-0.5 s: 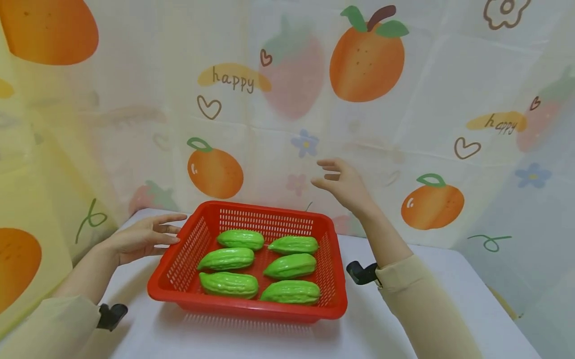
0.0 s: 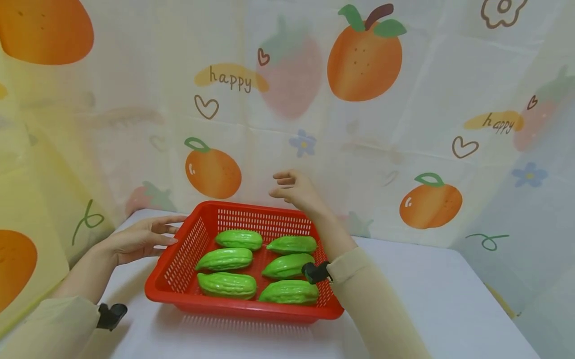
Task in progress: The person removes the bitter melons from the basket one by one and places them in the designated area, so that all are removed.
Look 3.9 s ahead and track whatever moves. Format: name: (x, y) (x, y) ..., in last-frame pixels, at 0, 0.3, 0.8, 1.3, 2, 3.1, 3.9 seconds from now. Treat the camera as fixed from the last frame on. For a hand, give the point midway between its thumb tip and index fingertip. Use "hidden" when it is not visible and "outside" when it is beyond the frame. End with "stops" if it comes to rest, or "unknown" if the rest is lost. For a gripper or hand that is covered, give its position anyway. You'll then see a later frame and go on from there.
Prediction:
right hand: (266, 184) (251, 194) (241, 207) (238, 220) (240, 234) (243, 239) (246, 229)

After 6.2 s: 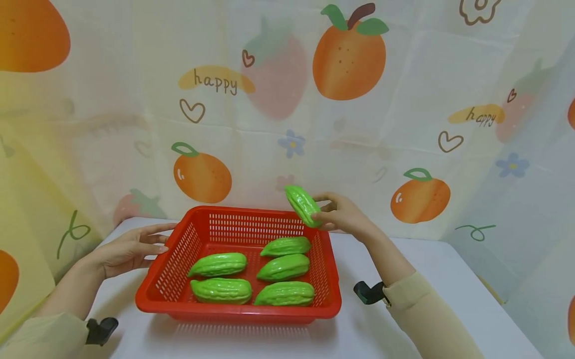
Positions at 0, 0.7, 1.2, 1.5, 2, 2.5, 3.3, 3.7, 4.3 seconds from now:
green bitter melon: (305, 206) (334, 211) (346, 222) (356, 230) (360, 241) (357, 251) stops
right hand: (306, 208) (335, 215) (346, 227) (356, 236) (360, 248) (357, 255) (357, 256) (358, 256) (362, 253)

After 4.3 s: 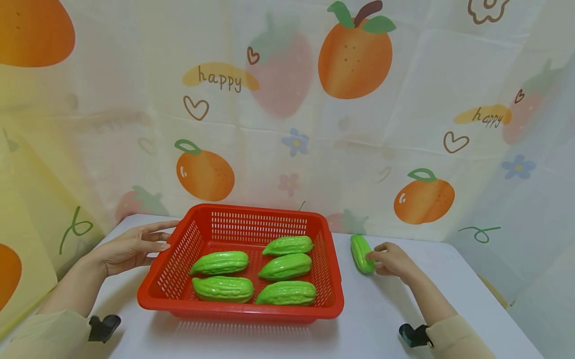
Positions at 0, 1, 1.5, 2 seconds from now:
right hand: (365, 253) (345, 212) (315, 194) (273, 192)

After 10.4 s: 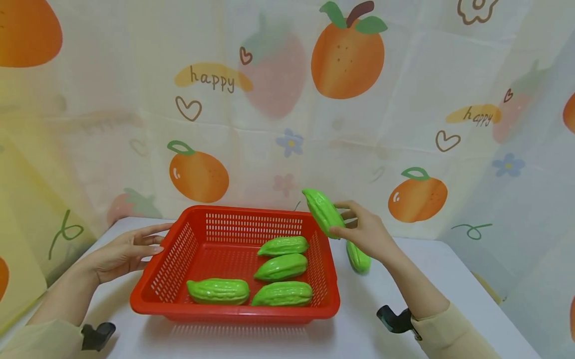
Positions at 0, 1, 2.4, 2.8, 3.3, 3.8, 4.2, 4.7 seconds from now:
green bitter melon: (324, 213) (371, 229) (382, 253) stops
right hand: (326, 218) (371, 232) (382, 255) (382, 257) (383, 257) (385, 255) (388, 251) (390, 240)

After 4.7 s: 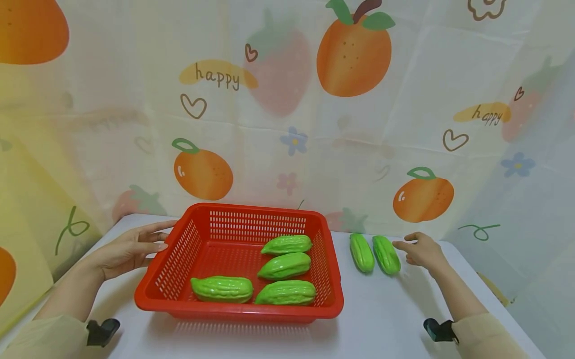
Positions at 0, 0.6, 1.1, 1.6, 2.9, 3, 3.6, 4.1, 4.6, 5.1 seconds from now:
right hand: (395, 240) (376, 219) (354, 209) (329, 197) (250, 207) (244, 209) (221, 226) (218, 251) (221, 271) (226, 285)

